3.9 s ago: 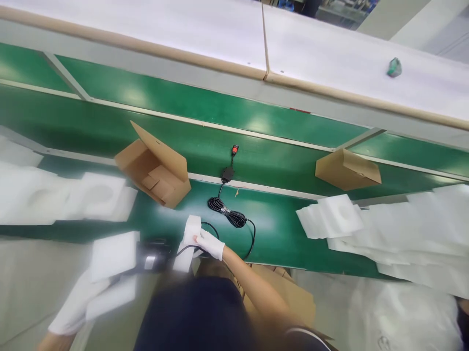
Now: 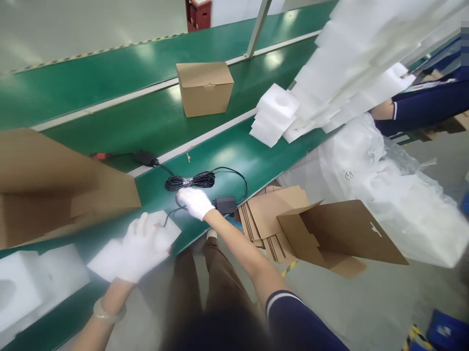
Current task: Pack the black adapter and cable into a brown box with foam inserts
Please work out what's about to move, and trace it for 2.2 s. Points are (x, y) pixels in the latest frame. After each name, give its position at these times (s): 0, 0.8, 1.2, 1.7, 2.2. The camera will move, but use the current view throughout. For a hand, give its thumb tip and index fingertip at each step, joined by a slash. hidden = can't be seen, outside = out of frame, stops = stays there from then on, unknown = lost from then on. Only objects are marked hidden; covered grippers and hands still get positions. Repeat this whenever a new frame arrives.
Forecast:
white foam insert: (166, 230) (164, 226) (163, 226) (162, 226) (156, 232)
left hand: (167, 245)/(161, 223) (168, 236)/(154, 221) (167, 230)/(152, 221) (169, 234)/(156, 219) (95, 291)/(80, 281)
right hand: (187, 200)/(182, 195) (180, 239)/(175, 245) (168, 244)/(164, 251) unknown

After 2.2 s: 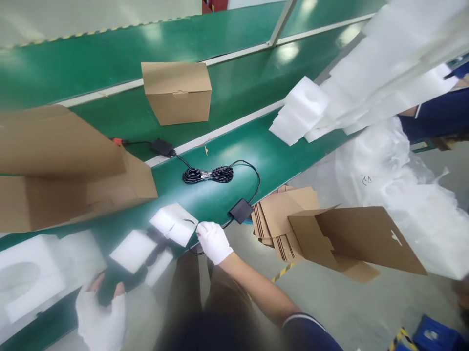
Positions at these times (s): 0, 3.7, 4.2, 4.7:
black adapter with coiled cable: (208, 175) (188, 180) (107, 233) (143, 209)
left hand: (121, 282)/(104, 270) (135, 263)/(158, 224) (84, 229)/(112, 221) unknown
right hand: (198, 234)/(196, 227) (231, 268)/(203, 255) (79, 230)/(94, 211) (118, 217)/(118, 199)

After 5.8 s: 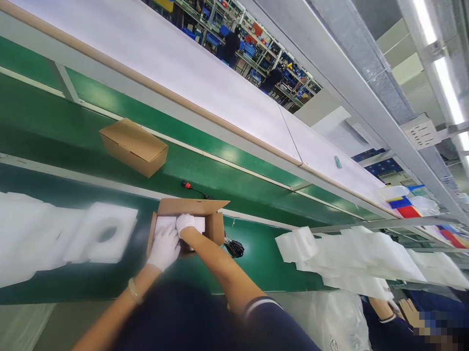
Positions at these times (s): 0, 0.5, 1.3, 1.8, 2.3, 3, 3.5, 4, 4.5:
black adapter with coiled cable: (234, 246) (235, 243) (245, 240) (271, 275) (244, 279) (256, 265) (231, 254) (232, 256) (245, 301)
left hand: (177, 242)/(182, 236) (177, 242)/(180, 236) (245, 257)/(257, 244) (260, 237)/(269, 239) (261, 259)/(270, 243) (233, 280)/(237, 262) (218, 258)/(218, 239) (210, 265)/(215, 258) (229, 319)/(247, 298)

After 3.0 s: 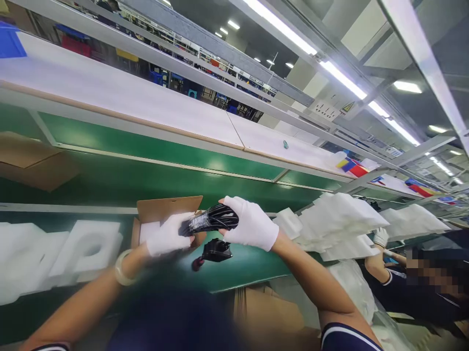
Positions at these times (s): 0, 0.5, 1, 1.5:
black adapter with coiled cable: (209, 221) (197, 226) (200, 229) (207, 253)
left hand: (192, 237)/(197, 226) (189, 234)/(190, 223) (182, 240)/(187, 236) (195, 270)/(211, 253)
right hand: (222, 231)/(218, 205) (205, 224)/(204, 210) (225, 242)/(230, 209) (211, 263)/(212, 242)

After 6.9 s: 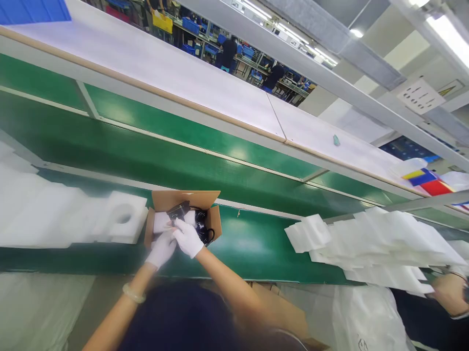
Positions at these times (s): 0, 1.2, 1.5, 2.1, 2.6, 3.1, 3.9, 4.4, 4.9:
black adapter with coiled cable: (194, 220) (184, 228) (191, 230) (203, 224) (196, 224) (194, 227) (192, 235) (190, 227) (195, 224)
left hand: (176, 237)/(182, 233) (175, 228)/(177, 221) (174, 234)/(174, 226) (201, 227)/(189, 217) (173, 234)/(174, 230) (172, 248)/(173, 246) (183, 238)/(174, 224) (182, 230)/(171, 224) (189, 221)/(181, 215)
right hand: (174, 230)/(166, 227) (190, 245)/(187, 230) (194, 245)/(189, 234) (206, 216)/(195, 219) (201, 215)/(196, 214) (198, 223)/(193, 219) (189, 245)/(189, 238) (189, 249)/(186, 240) (201, 237)/(193, 232)

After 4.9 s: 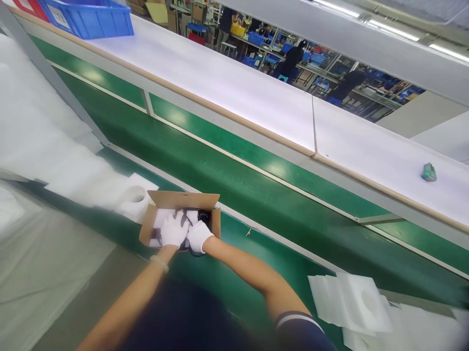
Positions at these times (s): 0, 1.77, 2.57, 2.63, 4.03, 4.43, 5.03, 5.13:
brown cardboard box with lid: (182, 220) (182, 220) (186, 211) (184, 212) (185, 213) (178, 222) stops
right hand: (191, 241)/(186, 231) (231, 222)/(230, 214) (205, 220)/(217, 212) (205, 220)/(216, 212) (215, 216)/(223, 204) (195, 231)/(197, 229) (206, 241)/(210, 221) (207, 239)/(209, 222)

